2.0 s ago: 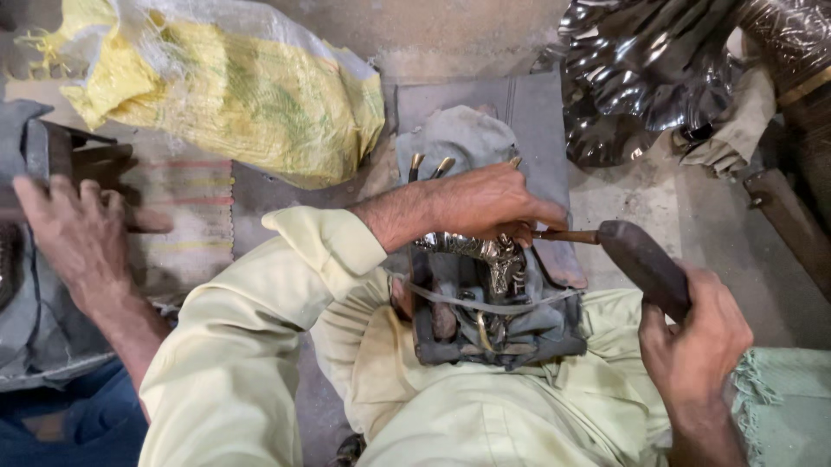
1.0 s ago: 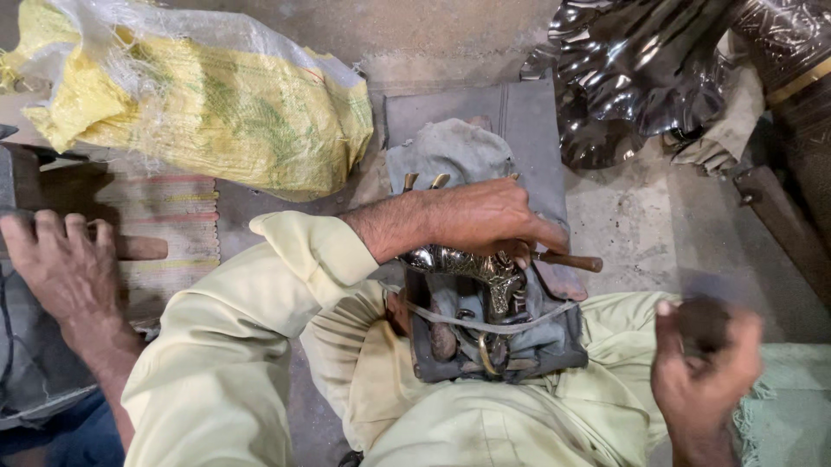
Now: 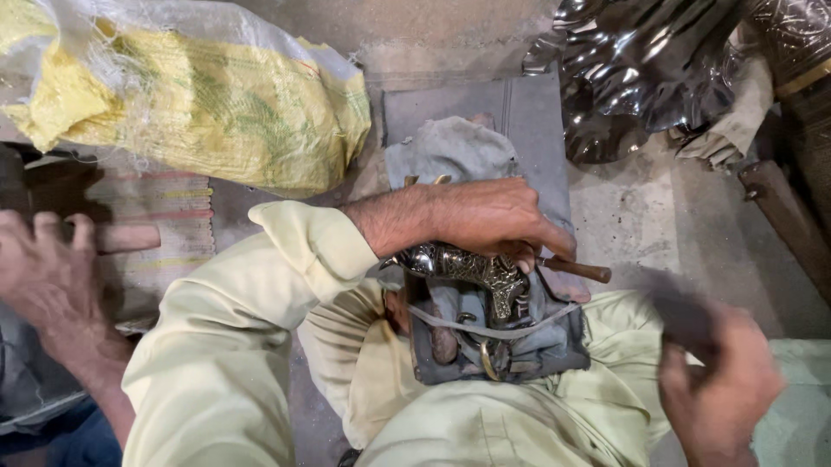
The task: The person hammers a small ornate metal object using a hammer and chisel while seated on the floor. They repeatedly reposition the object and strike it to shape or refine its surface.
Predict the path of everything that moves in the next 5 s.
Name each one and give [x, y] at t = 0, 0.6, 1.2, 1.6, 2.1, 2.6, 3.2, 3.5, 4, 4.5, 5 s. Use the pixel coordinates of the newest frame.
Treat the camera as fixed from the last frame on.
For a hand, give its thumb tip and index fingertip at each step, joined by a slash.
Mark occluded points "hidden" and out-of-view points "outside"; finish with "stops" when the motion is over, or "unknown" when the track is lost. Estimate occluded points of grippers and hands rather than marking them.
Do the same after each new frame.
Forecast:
small rusty metal chisel: [570, 269] [568, 245] [563, 257] [562, 254] [565, 254] [566, 253] [487, 167] [451, 215] [510, 215] stops
dark wooden mallet stick: [688, 322] [615, 330] [673, 315] [708, 309] [733, 308] [643, 293] [615, 326] [592, 324] [606, 323] [685, 184] [650, 176]
left hand: [528, 268]/[570, 259] [544, 266]/[570, 238] [534, 270]/[565, 249] [532, 267]/[561, 246] [538, 267]/[571, 243] [537, 267]/[571, 244] [497, 215]/[499, 176] [472, 254]/[468, 217] [507, 244]/[501, 212] [505, 238]/[503, 211] [508, 241]/[508, 206]
right hand: [671, 339]/[690, 309] [588, 335]/[591, 314] [629, 320]/[667, 310] [644, 322]/[687, 310] [659, 316]/[701, 300] [636, 330]/[665, 293] [590, 311]/[592, 306] [569, 311]/[570, 308] [581, 305]/[578, 303] [641, 218]/[651, 207] [673, 185]/[674, 158]

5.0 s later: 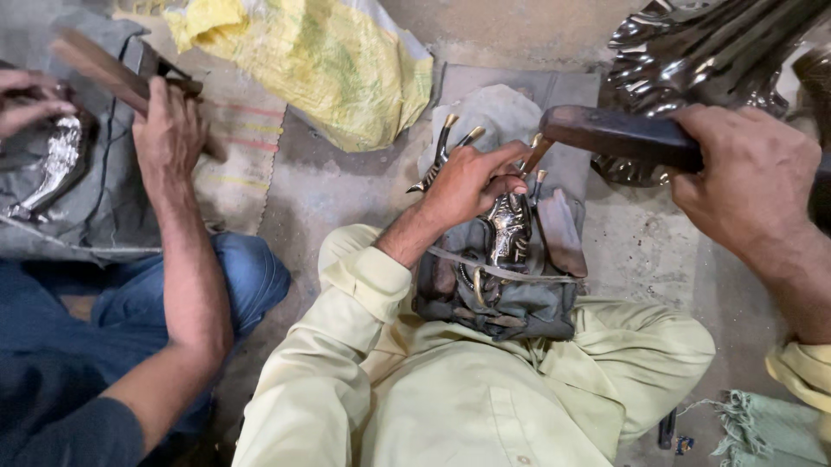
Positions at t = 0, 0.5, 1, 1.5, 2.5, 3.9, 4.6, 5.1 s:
small rusty metal chisel: [532, 160] [536, 159] [529, 160] [535, 167] [529, 163] [536, 181] [536, 186] [538, 194]
dark wooden mallet stick: [662, 143] [685, 127] [663, 141] [654, 160] [659, 169] [661, 167] [681, 161] [657, 183]
left hand: [522, 185]/[528, 150] [524, 186]/[527, 155] [519, 187]/[525, 158] [522, 192]/[533, 160] [518, 193]/[526, 164] [522, 204]/[534, 172] [522, 211]/[534, 179] [520, 212]/[538, 181]
right hand: [682, 154]/[686, 126] [694, 166]/[703, 132] [689, 173]/[698, 134] [683, 173]/[691, 146] [692, 188]/[695, 158] [694, 179]/[707, 160] [672, 182]/[698, 160] [687, 192]/[692, 170]

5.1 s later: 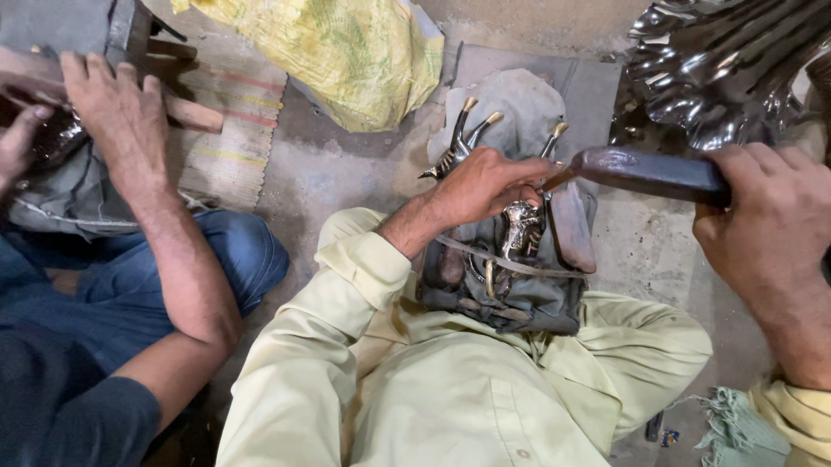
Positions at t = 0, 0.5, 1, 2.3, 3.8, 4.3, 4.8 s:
small rusty metal chisel: [553, 182] [558, 184] [549, 176] [555, 188] [533, 173] [547, 183] [548, 183]
dark wooden mallet stick: [678, 178] [712, 173] [682, 181] [732, 164] [627, 266] [673, 195] [681, 170]
left hand: [533, 200]/[555, 168] [536, 202]/[557, 173] [535, 196]/[550, 165] [536, 206]/[549, 180] [526, 201]/[538, 169] [536, 205]/[545, 176] [534, 203]/[544, 176]
right hand: [707, 189]/[717, 166] [716, 186]/[739, 173] [713, 201]/[723, 173] [720, 198]/[734, 177] [591, 280]/[601, 265] [654, 211]/[691, 196] [690, 190]/[706, 169]

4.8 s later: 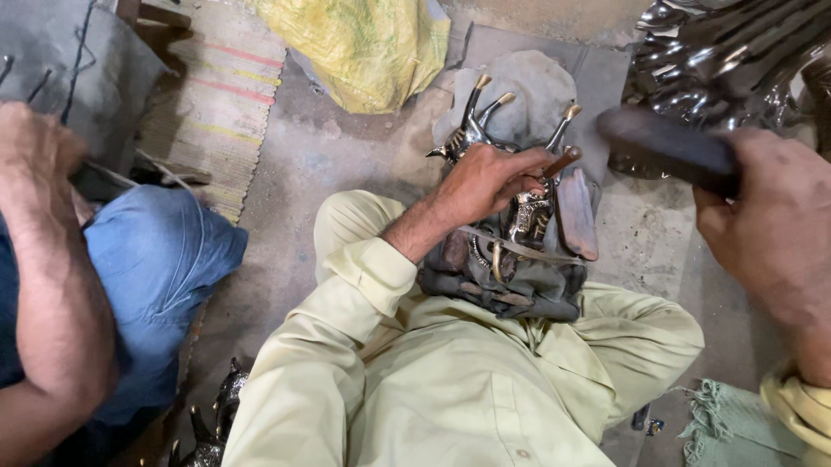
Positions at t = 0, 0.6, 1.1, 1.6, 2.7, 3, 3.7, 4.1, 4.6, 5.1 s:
small rusty metal chisel: [556, 167] [558, 168] [527, 134] [540, 146] [539, 145] [535, 147] [524, 155] [527, 154] [529, 155] [524, 162]
dark wooden mallet stick: [691, 157] [716, 147] [679, 172] [659, 118] [651, 112] [681, 74] [644, 106] [654, 83] [638, 114] [670, 87]
left hand: [540, 188]/[552, 160] [541, 190]/[554, 162] [534, 167]/[526, 139] [535, 173]/[534, 145] [529, 175]/[531, 146] [529, 174]/[528, 146] [524, 181]/[517, 153] [525, 183]/[520, 151] [526, 180]/[523, 155] [517, 184]/[524, 155]
right hand: [698, 178]/[717, 156] [719, 181]/[742, 170] [694, 201]/[708, 170] [647, 160]/[680, 111] [689, 139]/[706, 92] [696, 119]/[710, 76] [684, 146]/[684, 93] [682, 132]/[682, 88] [688, 130]/[685, 75] [690, 116]/[699, 76]

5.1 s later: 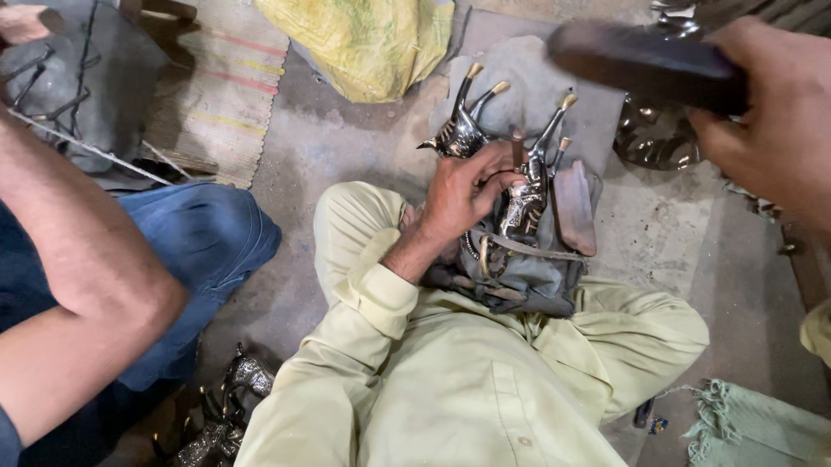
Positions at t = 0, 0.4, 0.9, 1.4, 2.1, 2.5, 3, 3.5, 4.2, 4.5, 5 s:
small rusty metal chisel: [518, 152] [521, 150] [525, 152] [523, 149] [536, 141] [537, 142] [542, 142] [492, 128] [453, 155] [494, 150] [519, 153]
dark wooden mallet stick: [669, 71] [644, 103] [665, 81] [641, 112] [663, 92] [685, 70] [687, 83] [673, 140] [588, 297] [589, 296] [651, 242]
left hand: [511, 175]/[517, 144] [514, 174]/[513, 143] [513, 173]/[520, 149] [520, 174]/[519, 143] [529, 171]/[525, 147] [535, 172]/[531, 140] [533, 172]/[532, 139] [511, 156]/[504, 129] [472, 188]/[466, 157] [510, 183]/[503, 149] [529, 176]/[519, 150]
right hand: [689, 103]/[699, 59] [700, 119]/[692, 70] [704, 128]/[703, 74] [685, 124]/[689, 87] [723, 126]/[711, 74] [704, 121]/[711, 72] [712, 118]/[721, 73] [696, 181]/[702, 138] [570, 279]/[573, 281] [569, 278]/[574, 281] [623, 254]/[625, 225]

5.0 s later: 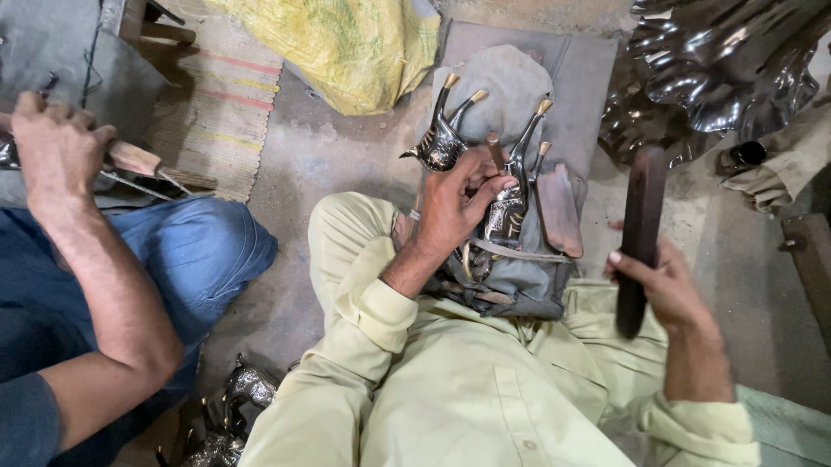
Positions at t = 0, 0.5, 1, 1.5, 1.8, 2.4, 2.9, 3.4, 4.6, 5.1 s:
small rusty metal chisel: [499, 158] [505, 158] [509, 159] [509, 158] [494, 159] [522, 177] [519, 167] [449, 144] [560, 222] [557, 222]
dark wooden mallet stick: [639, 241] [603, 116] [612, 116] [629, 79] [624, 117] [622, 141] [641, 133] [647, 187] [613, 284] [653, 304]
left hand: [510, 180]/[499, 155] [512, 182]/[499, 158] [516, 184]/[505, 152] [515, 182]/[502, 150] [508, 175]/[496, 157] [522, 191]/[516, 169] [522, 188]/[511, 160] [475, 175]/[467, 147] [527, 221]/[556, 209] [525, 221]/[559, 209]
right hand: [611, 255]/[613, 226] [670, 155]/[670, 117] [683, 125]/[661, 79] [679, 112]/[664, 59] [699, 137]/[670, 86] [681, 136]/[676, 109] [704, 140]/[695, 114] [617, 233]/[622, 197] [613, 308]/[647, 303] [620, 315]/[666, 303]

